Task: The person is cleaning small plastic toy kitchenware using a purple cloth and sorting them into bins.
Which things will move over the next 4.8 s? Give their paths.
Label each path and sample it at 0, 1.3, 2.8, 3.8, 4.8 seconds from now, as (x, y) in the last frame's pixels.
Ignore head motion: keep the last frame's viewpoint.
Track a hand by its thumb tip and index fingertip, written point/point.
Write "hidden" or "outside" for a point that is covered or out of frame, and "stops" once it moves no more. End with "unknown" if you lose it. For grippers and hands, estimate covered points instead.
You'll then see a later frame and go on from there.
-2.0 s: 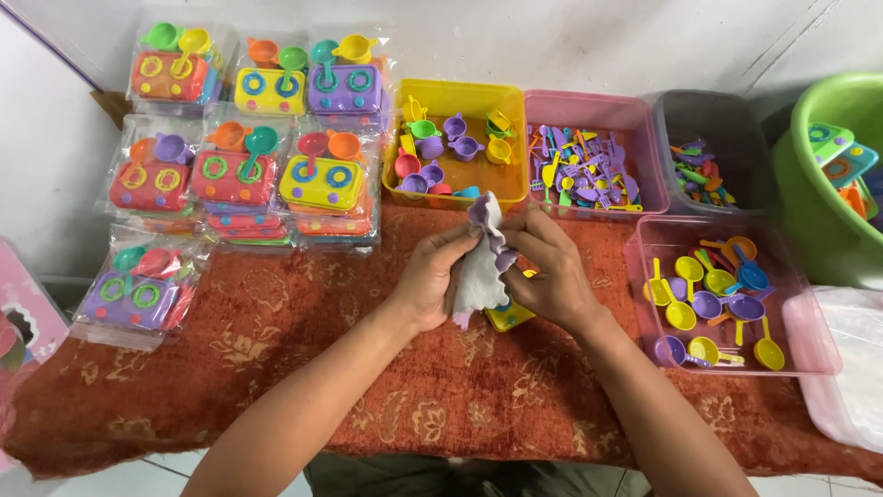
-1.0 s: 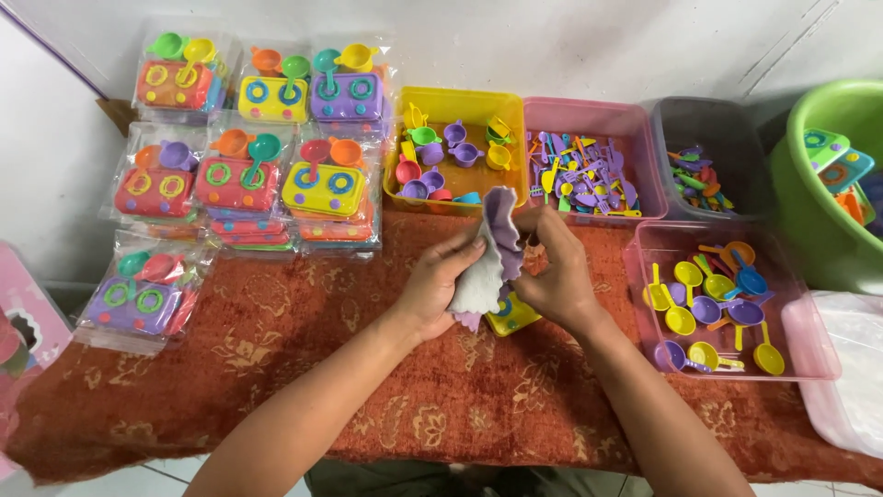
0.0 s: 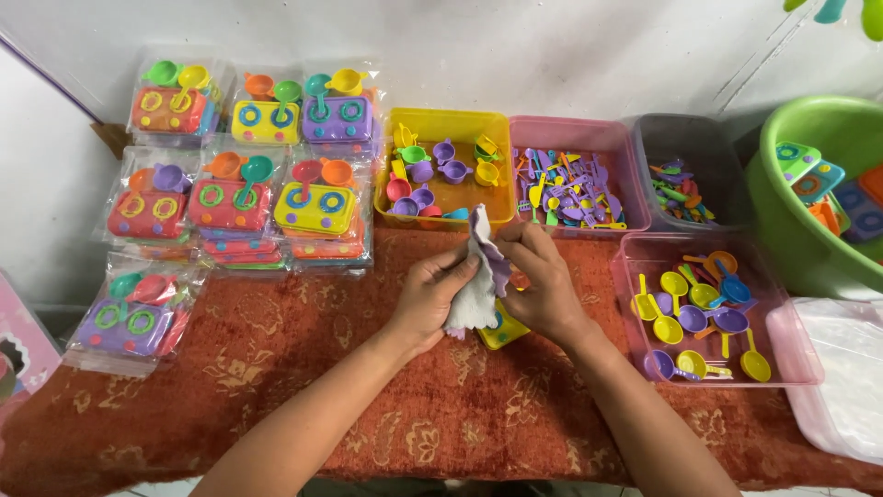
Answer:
left hand: (480, 259)/(486, 248) (473, 250)/(483, 250) (475, 254)/(479, 252) (473, 265)/(473, 220) (474, 256)/(477, 238)

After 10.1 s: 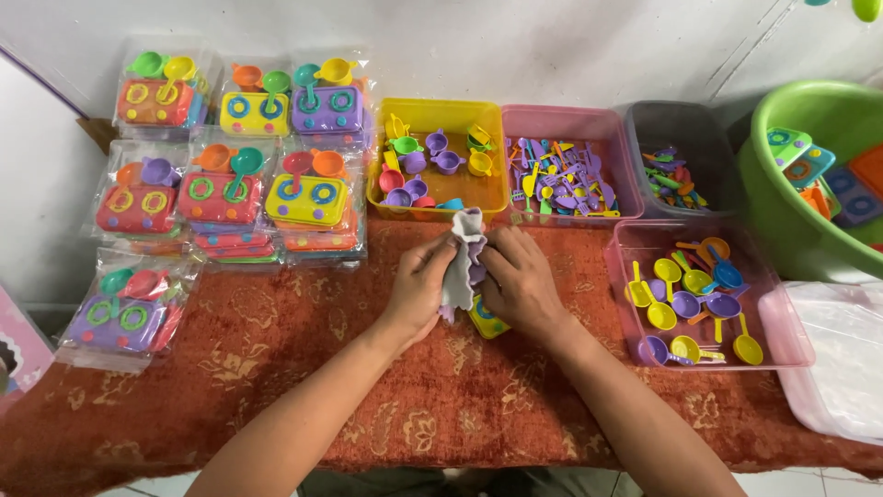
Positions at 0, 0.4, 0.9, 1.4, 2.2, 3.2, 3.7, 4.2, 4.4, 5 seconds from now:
purple and white cloth: (462, 262) (487, 239) (459, 256) (459, 241) (443, 250) (431, 250) (428, 243) (440, 256) (443, 259) (449, 263)
purple toy utensil set: hidden (472, 244) (470, 240) (496, 230) (533, 277) stops
yellow toy knife, spoon and spatula set: (533, 179) (533, 179) (533, 179) (533, 179) (533, 179) (547, 183) (550, 137) (562, 163) (571, 168) (567, 155)
left hand: (461, 238)/(476, 232) (462, 242)/(465, 230) (459, 247)/(459, 236) (452, 235)/(452, 267) (425, 253)/(424, 241) (407, 242)/(424, 230) (394, 227)/(422, 213) (405, 234)/(437, 217) stops
right hand: (483, 255)/(476, 261) (517, 232)/(506, 224) (469, 244)/(471, 232) (503, 236)/(500, 227) (567, 180)/(566, 165) (547, 169)/(546, 158) (578, 121)/(586, 116) (585, 144)/(592, 140) (591, 147)/(597, 144) (589, 139)/(584, 144)

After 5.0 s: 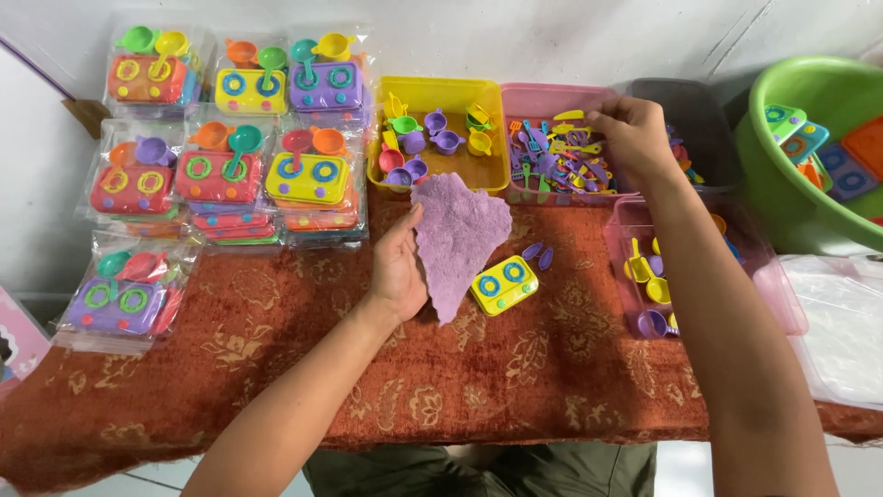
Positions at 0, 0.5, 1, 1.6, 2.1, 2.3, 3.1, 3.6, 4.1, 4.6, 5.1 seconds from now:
purple and white cloth: (457, 239) (459, 242) (453, 242) (498, 252) (498, 202) (490, 204) (476, 220) (470, 230) (478, 234) (475, 244) (465, 226)
yellow toy knife, spoon and spatula set: (574, 130) (571, 120) (576, 106) (506, 230) (484, 157) (472, 178) (462, 218) hidden hidden hidden (482, 202)
left hand: (416, 214)/(445, 198) (420, 218)/(447, 206) (411, 211)/(426, 206) (495, 220)/(490, 215) (479, 168)/(465, 155) (471, 194)/(462, 179) (446, 219)/(458, 192) (468, 229)/(466, 209) (468, 227)/(465, 213) (472, 231)/(461, 219) (453, 211)/(452, 203)
right hand: (594, 116)/(589, 121) (579, 137)/(583, 107) (590, 106)/(600, 88) (507, 199)/(519, 143) (535, 214)/(527, 199) (533, 222)/(525, 209) (500, 219)/(507, 200) (481, 231)/(495, 215) (493, 225)/(496, 226) (483, 230)/(495, 237) (467, 239)/(475, 230)

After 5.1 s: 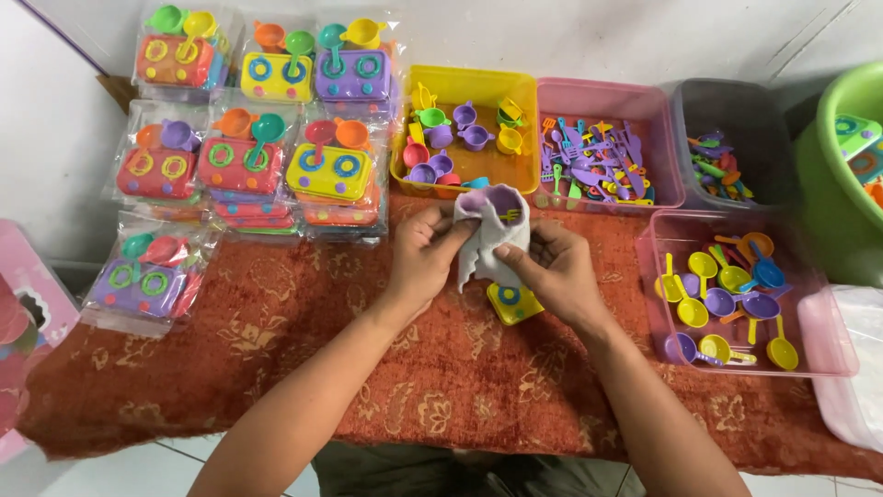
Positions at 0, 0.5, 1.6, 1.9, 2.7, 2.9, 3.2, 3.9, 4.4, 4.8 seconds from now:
purple and white cloth: (490, 236) (505, 221) (499, 232) (497, 232) (502, 237) (505, 235) (502, 243) (499, 254) (505, 227) (507, 234)
left hand: (477, 221)/(477, 211) (459, 211)/(483, 215) (489, 236)/(481, 224) (486, 238)/(480, 222) (487, 243)/(486, 218) (479, 243)/(482, 218) (487, 240)/(484, 214) (491, 243)/(489, 221) (488, 243)/(485, 255) (499, 244)/(488, 255)
right hand: (490, 250)/(500, 240) (517, 231)/(526, 230) (508, 242)/(512, 242) (516, 237)/(515, 242) (509, 241)/(518, 228) (504, 245)/(515, 226) (505, 248)/(516, 230) (505, 253)/(513, 233) (520, 242)/(523, 235) (513, 241)/(525, 246)

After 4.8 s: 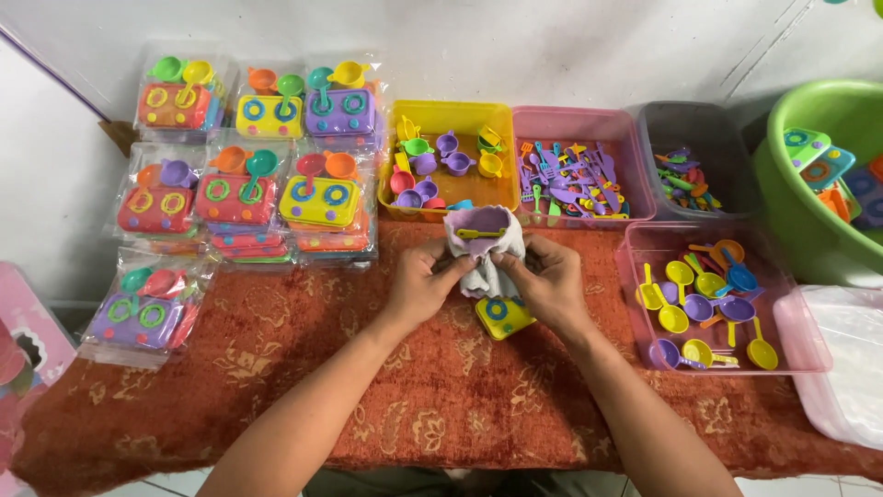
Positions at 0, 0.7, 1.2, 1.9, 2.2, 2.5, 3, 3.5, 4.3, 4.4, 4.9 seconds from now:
purple and white cloth: (484, 250) (479, 253) (484, 259) (486, 265) (481, 269) (481, 267) (482, 272) (481, 265) stops
left hand: (478, 260)/(468, 271) (476, 253)/(466, 269) (474, 247)/(474, 256) (472, 255)/(472, 246) (475, 260)/(462, 251) (478, 256)/(473, 254) (487, 261)/(467, 267) (484, 256)/(475, 253) (471, 264)/(464, 241) (469, 264)/(463, 247) (460, 260)/(459, 240)
right hand: (490, 256)/(502, 261) (490, 263)/(496, 265) (493, 251)/(498, 246) (499, 246)/(496, 246) (487, 258)/(492, 244) (494, 257)/(499, 250) (493, 259)/(489, 249) (500, 253)/(501, 246) (496, 245)/(499, 245) (485, 253)/(495, 249) (482, 266)/(486, 247)

